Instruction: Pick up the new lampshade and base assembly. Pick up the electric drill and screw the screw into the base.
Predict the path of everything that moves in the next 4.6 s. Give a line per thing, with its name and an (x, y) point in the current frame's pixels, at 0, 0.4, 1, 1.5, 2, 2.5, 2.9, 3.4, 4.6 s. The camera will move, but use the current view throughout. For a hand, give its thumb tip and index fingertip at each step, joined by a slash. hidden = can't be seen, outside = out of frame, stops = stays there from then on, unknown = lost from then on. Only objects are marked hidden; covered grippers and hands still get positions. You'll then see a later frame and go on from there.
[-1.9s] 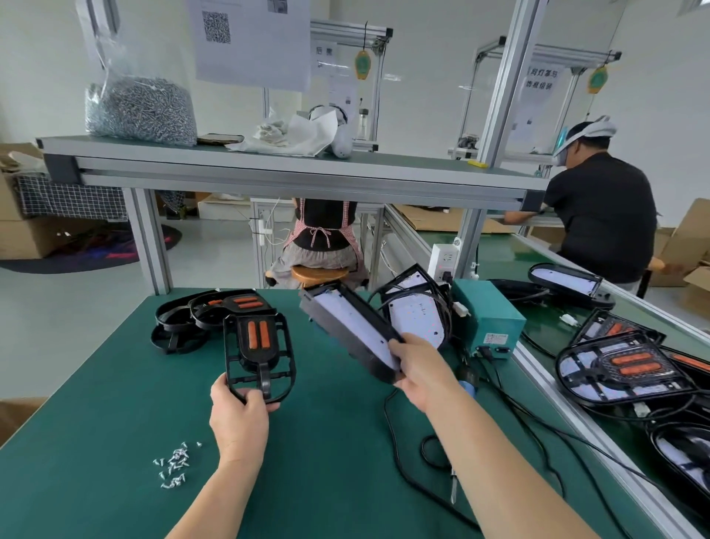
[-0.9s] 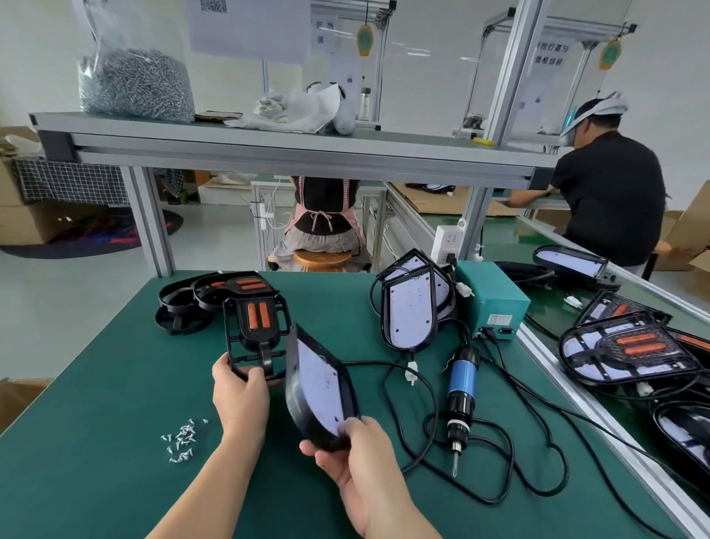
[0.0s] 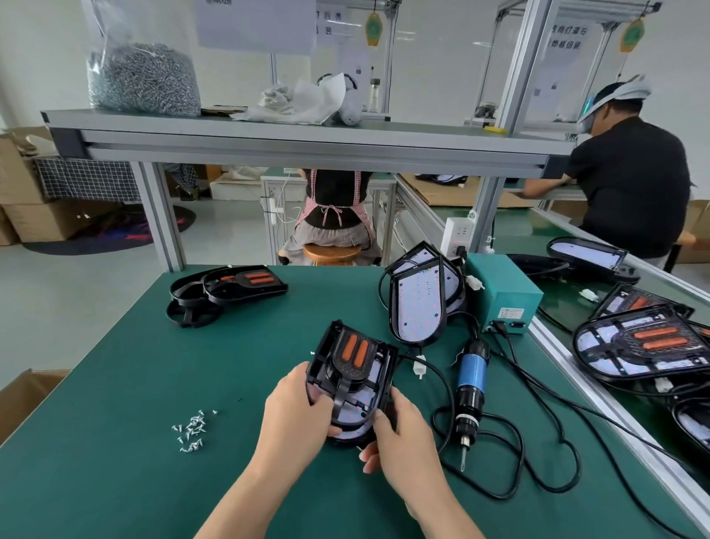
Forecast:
black lamp cover frame with orange strips: (351, 371) (356, 376) (335, 393) (335, 391) (363, 414) stops
black lamp base with white LED panel and cord: (355, 391) (356, 391) (337, 409) (326, 405) (349, 407) stops
blue and black electric screwdriver: (470, 386) (470, 386) (470, 386) (470, 386) (470, 386) (468, 379) (492, 378) (501, 386) (503, 335)
left hand: (314, 390)/(330, 386) (324, 369)/(309, 367) (292, 409)/(291, 417) (298, 387)/(307, 403) (213, 422)/(223, 408) (206, 410)/(204, 412) (231, 381)/(247, 381) (347, 379)/(372, 368) (368, 375)/(370, 366)
right hand: (381, 407)/(365, 397) (389, 402)/(381, 377) (400, 350)/(391, 335) (345, 410)/(358, 368) (409, 378)/(423, 354) (452, 379)/(486, 381) (491, 350)/(479, 361) (505, 353)/(476, 361) (514, 294)/(503, 302)

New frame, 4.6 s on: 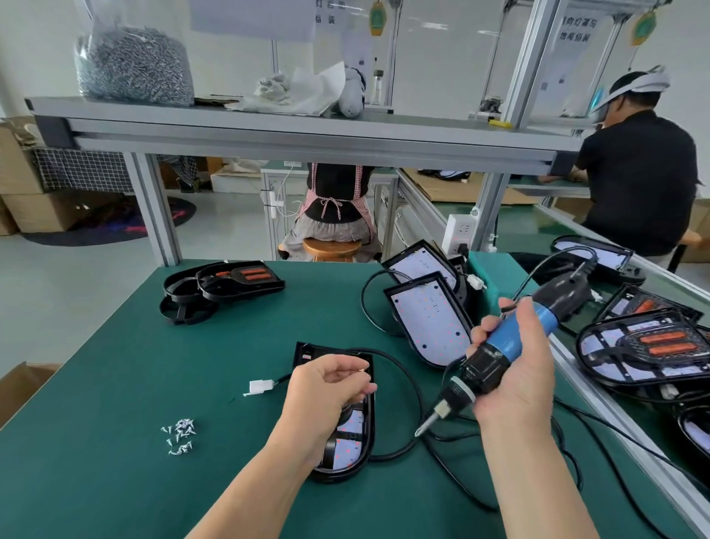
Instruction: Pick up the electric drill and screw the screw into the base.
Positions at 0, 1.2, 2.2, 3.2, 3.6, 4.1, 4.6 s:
blue and black electric screwdriver: (505, 343) (488, 329) (490, 332) (483, 329) (481, 327) (480, 327) (477, 332)
left hand: (363, 378)/(365, 368) (372, 377)/(370, 371) (369, 375)/(370, 369) (372, 375)/(359, 343) (358, 369)/(351, 343) (362, 373)/(356, 350) (363, 375)/(374, 368)
right hand: (517, 297)/(505, 305) (503, 287)/(502, 298) (505, 291)/(501, 302) (494, 289)/(496, 302) (493, 286)/(496, 296) (494, 285)/(497, 295) (488, 293)/(489, 306)

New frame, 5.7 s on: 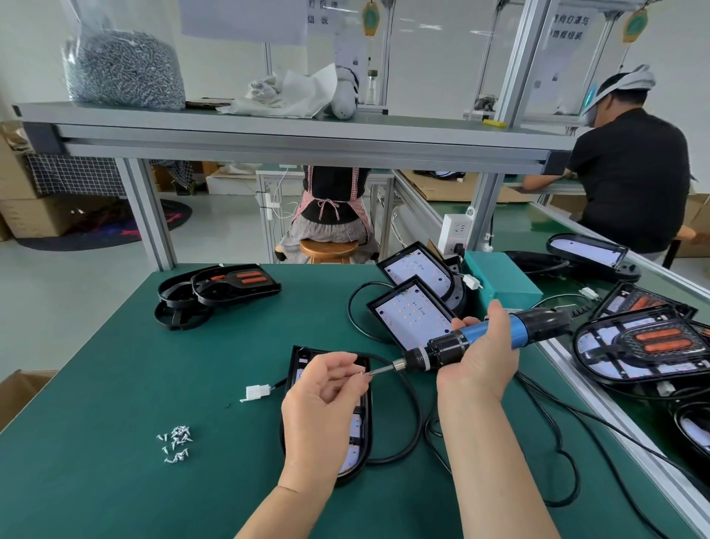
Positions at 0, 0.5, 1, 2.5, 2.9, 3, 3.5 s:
black lamp cover frame with orange strips: (357, 420) (357, 420) (357, 420) (357, 420) (330, 404) stops
black lamp base with white LED panel and cord: (356, 428) (356, 428) (356, 428) (356, 428) (329, 400) stops
blue and black electric screwdriver: (475, 338) (478, 336) (475, 343) (468, 299) (440, 286) (438, 287) (425, 290)
small silver screw: (365, 374) (368, 376) (374, 371) (370, 356) (363, 362) (363, 365) (360, 368)
left hand: (363, 378)/(357, 362) (366, 380)/(361, 365) (363, 371)/(371, 359) (310, 375)/(300, 349) (337, 381)/(306, 358) (337, 382)/(309, 363) (337, 381)/(309, 364)
right hand: (486, 298)/(487, 309) (488, 293)/(491, 304) (485, 303)/(480, 317) (467, 265)/(477, 275) (424, 262)/(435, 268) (419, 265)/(430, 271) (409, 267)/(422, 268)

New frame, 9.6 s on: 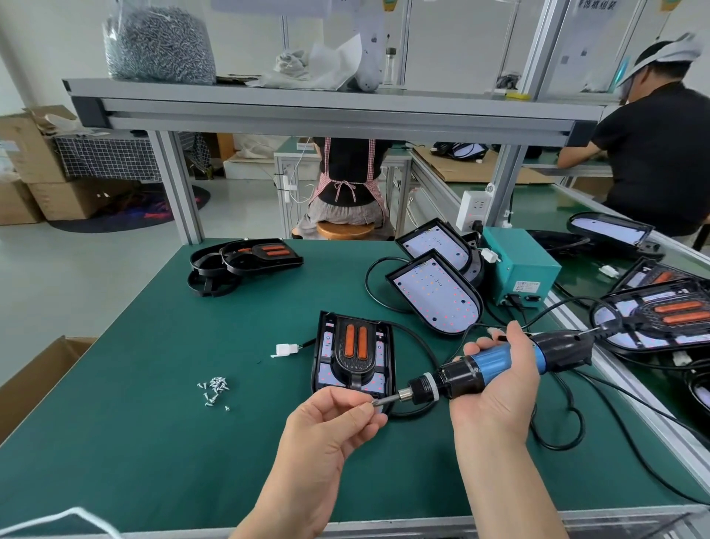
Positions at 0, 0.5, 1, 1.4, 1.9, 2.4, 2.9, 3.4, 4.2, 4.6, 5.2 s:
blue and black electric screwdriver: (490, 366) (489, 368) (491, 364) (496, 327) (463, 309) (457, 308) (453, 302) (433, 291) (419, 288) (429, 302) (502, 371)
small silver screw: (372, 405) (375, 402) (372, 397) (385, 370) (385, 380) (382, 384) (383, 386) (376, 389) hidden hidden hidden
left hand: (370, 413)/(366, 406) (369, 409)/(376, 403) (373, 407)/(368, 380) (328, 373)/(305, 352) (351, 378)/(316, 342) (355, 379)/(317, 342) (355, 378)/(317, 342) (356, 379)/(323, 343) (358, 379)/(337, 349) (358, 378)/(338, 345) (214, 398)/(234, 381)
right hand: (507, 319)/(499, 333) (498, 322)/(493, 338) (501, 321)/(499, 336) (502, 288)/(503, 298) (456, 275)/(465, 285) (444, 278)/(454, 288) (437, 275)/(446, 283) (403, 276)/(413, 276) (386, 284)/(396, 280) (402, 287)/(412, 287) (506, 335)/(503, 342)

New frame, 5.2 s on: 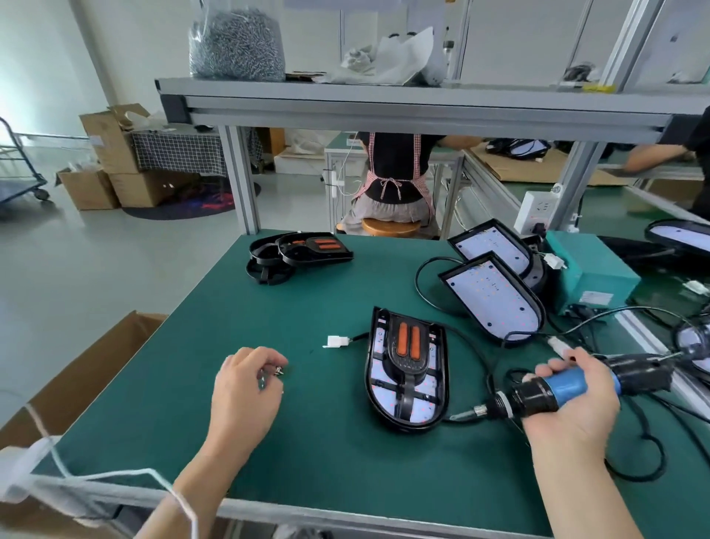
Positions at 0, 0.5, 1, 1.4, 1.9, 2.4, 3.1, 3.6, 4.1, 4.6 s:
blue and black electric screwdriver: (566, 387) (564, 394) (565, 396) (565, 395) (558, 365) (523, 333) (518, 336) stops
left hand: (268, 382)/(287, 368) (281, 389)/(280, 395) (277, 377)/(284, 374) (285, 369)/(292, 373) (313, 354)/(326, 357) (395, 393)/(401, 384) (394, 400)/(399, 389) (392, 402)/(401, 390) (393, 401)/(400, 391) (392, 404)/(406, 393)
right hand: (573, 348)/(570, 356) (573, 357)/(567, 364) (573, 358)/(567, 365) (568, 358)/(563, 364) (565, 323)/(561, 335) (526, 287)/(532, 302) (521, 291)/(525, 302) (523, 294)/(529, 309) stops

